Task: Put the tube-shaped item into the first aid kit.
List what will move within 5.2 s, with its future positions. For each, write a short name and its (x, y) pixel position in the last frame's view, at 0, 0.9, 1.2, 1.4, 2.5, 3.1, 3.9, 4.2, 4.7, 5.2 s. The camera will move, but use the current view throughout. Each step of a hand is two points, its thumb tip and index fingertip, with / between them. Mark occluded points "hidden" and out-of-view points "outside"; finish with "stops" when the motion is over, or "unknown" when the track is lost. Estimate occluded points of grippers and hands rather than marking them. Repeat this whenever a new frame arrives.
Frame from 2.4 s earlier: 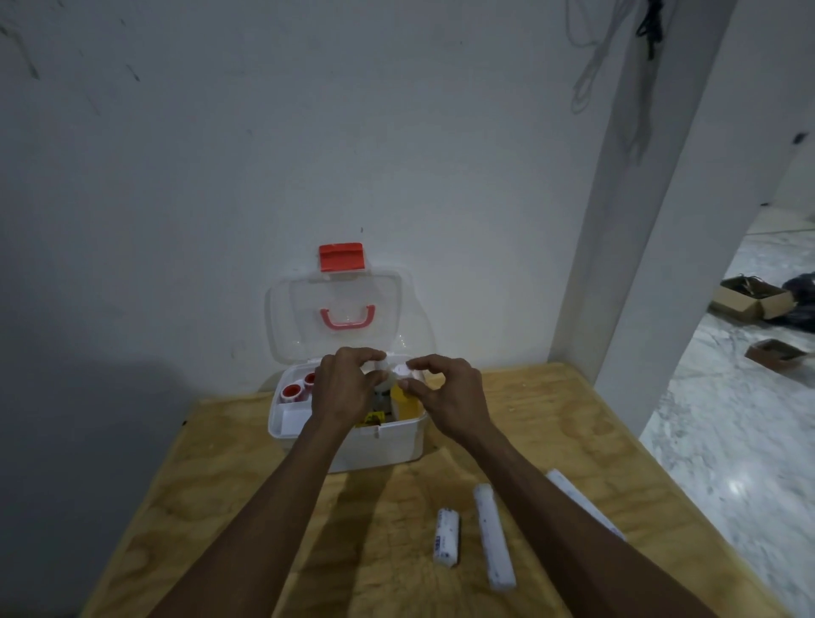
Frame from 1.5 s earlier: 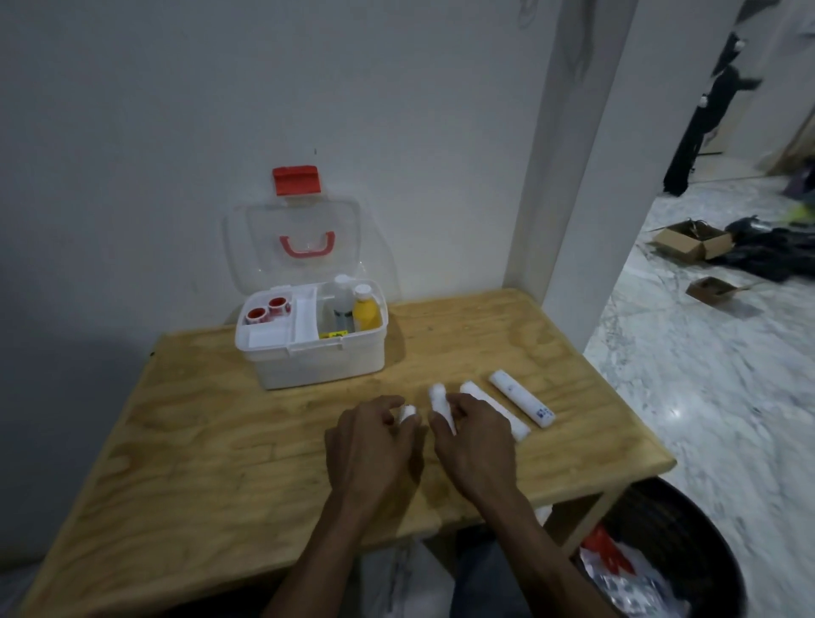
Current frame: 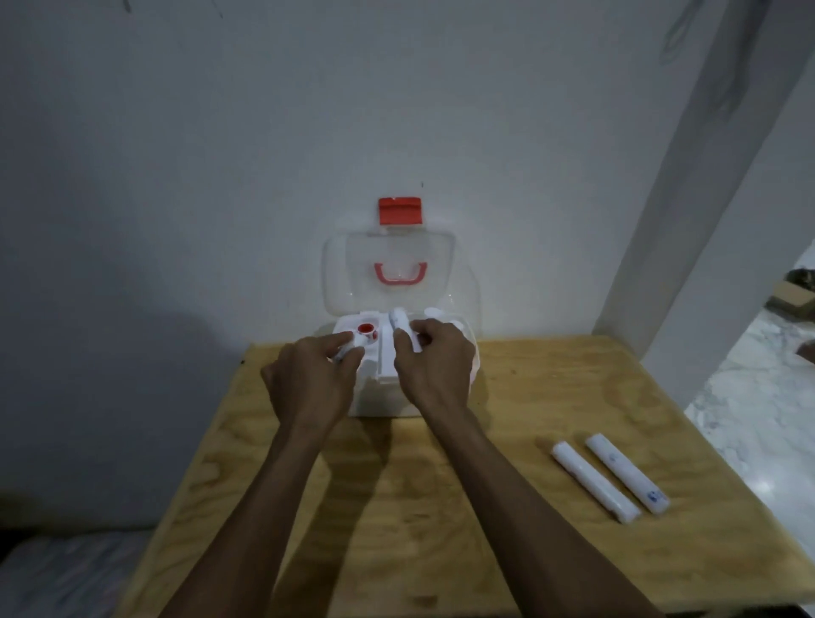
short white gauze roll: (352, 347) (360, 361) (362, 361) (362, 361) (354, 362) stops
long white wrapped bandage roll: (405, 331) (388, 335) (389, 336) (388, 336) (393, 345) stops
long white wrapped bandage roll: (595, 482) (595, 482) (595, 482) (595, 482) (599, 485) (588, 469) (504, 369) (444, 332) (439, 348) (445, 358)
white wrapped roll with blue logo: (628, 473) (628, 473) (628, 473) (628, 473) (615, 461) (632, 449) (552, 370) (489, 332) (469, 345) (466, 356)
left hand: (358, 342)/(345, 330) (359, 350)/(348, 341) (360, 350)/(348, 340) (363, 349)/(349, 339) (602, 452)/(572, 450) (598, 431)/(586, 419) (504, 340)/(501, 321) (445, 308)/(440, 290) (444, 330)/(440, 315) (450, 353)/(444, 339)
right hand: (404, 324)/(412, 319) (382, 335)/(395, 330) (383, 333)/(396, 328) (384, 330)/(398, 322) (600, 438)/(602, 422) (619, 422)/(614, 406) (552, 339)/(557, 326) (493, 307)/(500, 296) (467, 325)/(472, 316) (464, 349)/(466, 338)

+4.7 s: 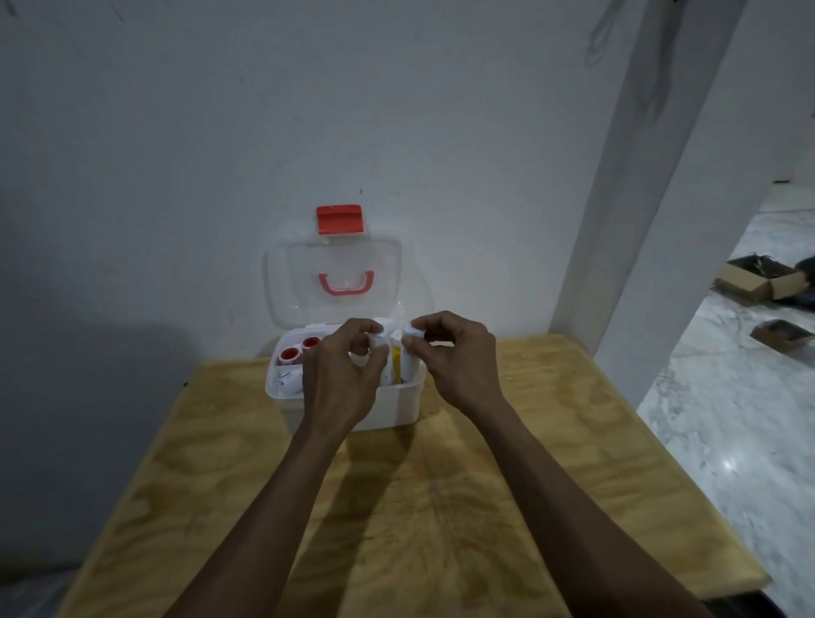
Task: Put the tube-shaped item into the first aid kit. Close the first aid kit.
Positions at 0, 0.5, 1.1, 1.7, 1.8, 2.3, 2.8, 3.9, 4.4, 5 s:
clear first aid kit lid with red handle and latch: (344, 279) (344, 279) (344, 279) (344, 279) (344, 279) (344, 279) (343, 275) (346, 351) (345, 350) (346, 360)
left hand: (383, 343)/(379, 327) (394, 365)/(388, 350) (393, 365)/(389, 347) (377, 345)/(367, 326) (365, 335)/(354, 317) (281, 261)/(251, 251) (276, 242)/(279, 256) (307, 356)/(273, 333) (320, 365)/(273, 332) (334, 393)/(284, 339)
right hand: (408, 336)/(413, 326) (407, 360)/(410, 348) (408, 361)/(413, 351) (412, 336)/(417, 320) (410, 321)/(414, 307) (392, 234)/(415, 221) (410, 227)/(408, 231) (388, 346)/(398, 324) (367, 356)/(391, 321) (354, 387)/(388, 331)

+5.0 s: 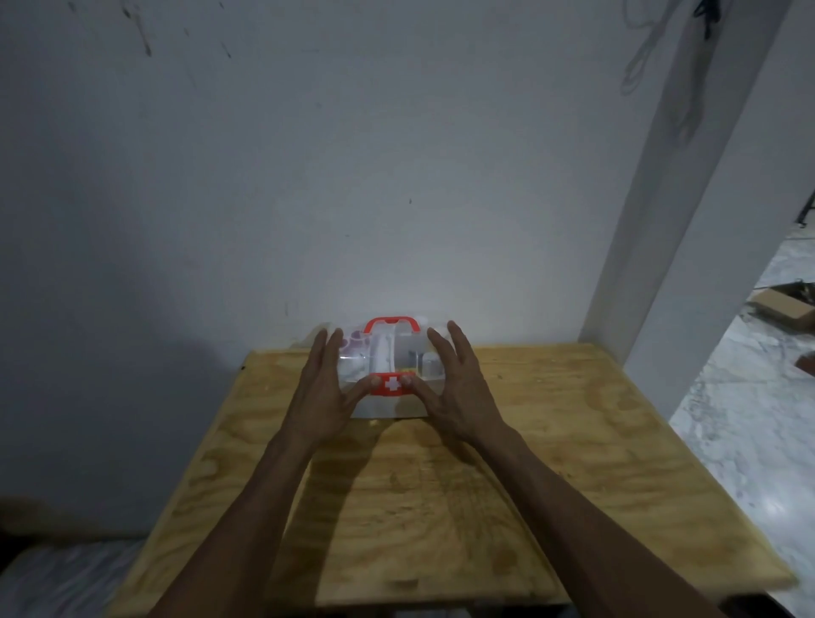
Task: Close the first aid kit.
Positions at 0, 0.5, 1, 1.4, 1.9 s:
clear first aid kit lid with red handle and latch: (391, 350) (391, 348) (374, 330) stops
left hand: (383, 374)/(339, 327) (380, 375)/(342, 334) (361, 352)/(329, 317) (359, 348)/(326, 315) (368, 348)/(329, 306)
right hand: (400, 372)/(431, 326) (398, 369)/(431, 324) (383, 346)/(413, 309) stops

